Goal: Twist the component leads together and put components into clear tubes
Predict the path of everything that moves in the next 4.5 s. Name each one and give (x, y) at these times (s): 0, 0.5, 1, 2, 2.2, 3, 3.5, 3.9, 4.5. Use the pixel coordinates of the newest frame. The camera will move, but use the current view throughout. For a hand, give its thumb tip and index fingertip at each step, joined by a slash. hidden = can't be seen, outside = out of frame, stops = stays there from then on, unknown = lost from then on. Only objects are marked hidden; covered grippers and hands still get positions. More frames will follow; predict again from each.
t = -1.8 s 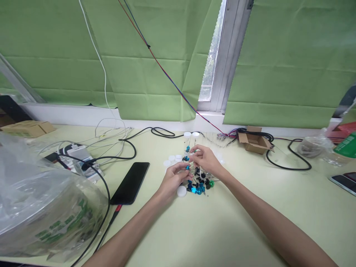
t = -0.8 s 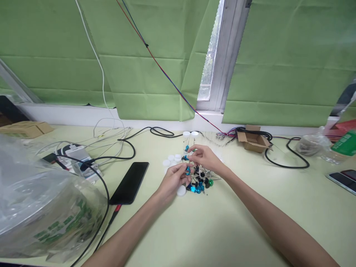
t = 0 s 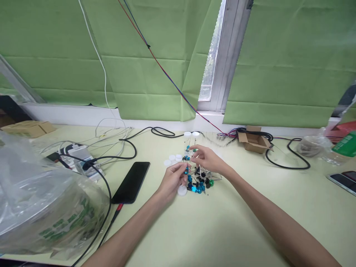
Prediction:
blue component with wire leads: (186, 171) (186, 171) (186, 171) (186, 171) (186, 172) (187, 171) (186, 172) (187, 172) (192, 177)
left hand: (190, 164)/(191, 167) (190, 163)/(190, 167) (188, 162)/(190, 167) (189, 162)/(191, 168) (189, 163)/(191, 168) (189, 162)/(191, 167) (189, 163)/(192, 168) (190, 163)/(192, 170) (195, 167)/(197, 176)
right hand: (191, 160)/(188, 151) (210, 161)/(207, 164) (211, 167)/(209, 171) (204, 178)/(205, 182) (206, 185)/(204, 185) (209, 191)/(213, 196) (210, 192)/(211, 196) (210, 186)/(211, 190) (202, 173)/(201, 178)

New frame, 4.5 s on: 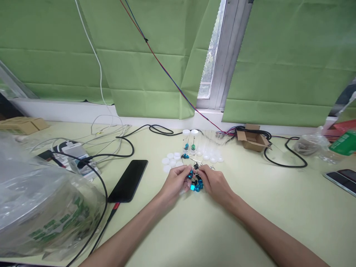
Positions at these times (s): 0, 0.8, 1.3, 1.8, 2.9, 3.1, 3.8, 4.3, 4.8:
left hand: (194, 165)/(195, 174) (198, 170)/(199, 181) (197, 171)/(198, 181) (196, 169)/(198, 180) (194, 167)/(195, 180) (193, 167)/(195, 177) (190, 164)/(192, 172) stops
right hand: (200, 171)/(199, 176) (199, 173)/(196, 176) (197, 175)/(194, 178) (197, 175)/(194, 179) (198, 178)/(191, 175) (203, 172)/(196, 168) (206, 167)/(206, 170) stops

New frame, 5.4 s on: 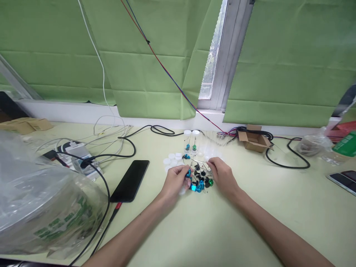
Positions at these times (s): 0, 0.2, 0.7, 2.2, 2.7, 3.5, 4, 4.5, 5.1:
left hand: (192, 164)/(193, 173) (192, 164)/(193, 174) (194, 166)/(194, 176) (198, 170)/(195, 181) (197, 169)/(194, 182) (196, 169)/(193, 183) (194, 168)/(191, 182) (195, 169)/(197, 169) (195, 170)/(194, 166)
right hand: (209, 163)/(208, 167) (207, 168)/(202, 168) (208, 170)/(200, 170) (208, 172)/(199, 174) (207, 172)/(199, 172) (206, 176)/(198, 176) (203, 179)/(196, 179) (206, 174)/(199, 175) (205, 170)/(203, 171)

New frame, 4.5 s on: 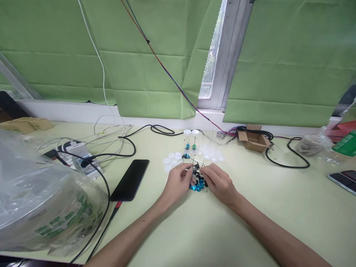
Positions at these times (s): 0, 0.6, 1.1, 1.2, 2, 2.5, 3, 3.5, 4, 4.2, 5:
left hand: (195, 168)/(196, 168) (195, 169)/(193, 165) (196, 171)/(194, 168) (196, 171)/(194, 169) (199, 171)/(195, 169) (196, 169)/(191, 169) (196, 169)/(189, 168) (195, 168)/(192, 165) stops

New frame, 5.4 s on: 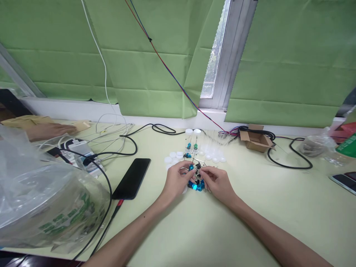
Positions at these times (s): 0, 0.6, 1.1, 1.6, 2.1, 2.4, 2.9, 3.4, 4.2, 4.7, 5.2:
blue component with wire leads: (191, 168) (192, 168) (191, 168) (192, 169) (193, 168) (193, 171) (194, 174) (196, 176) stops
left hand: (198, 170)/(195, 165) (198, 170)/(195, 165) (197, 170)/(196, 167) (199, 171)/(195, 168) (201, 170)/(197, 167) (197, 165)/(197, 167) (198, 167)/(196, 169) (202, 168)/(201, 172) stops
right hand: (201, 172)/(199, 177) (201, 173)/(199, 176) (201, 172)/(199, 176) (203, 170)/(201, 176) (206, 167)/(201, 167) (206, 166)/(202, 167) (207, 165)/(203, 167) (209, 165)/(204, 171) (209, 170)/(203, 174) (210, 169)/(208, 179) (211, 168)/(211, 179)

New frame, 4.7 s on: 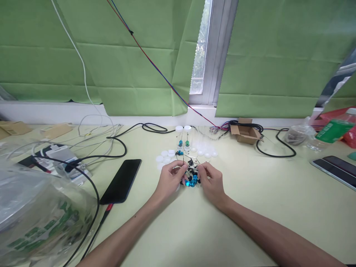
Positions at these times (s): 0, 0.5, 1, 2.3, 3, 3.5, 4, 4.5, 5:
right hand: (200, 166)/(199, 176) (201, 164)/(202, 176) (198, 168)/(198, 175) (198, 169)/(196, 172) (196, 171)/(194, 169) (194, 172)/(191, 168) (196, 170)/(195, 175) (197, 169)/(196, 172) (198, 167)/(198, 176)

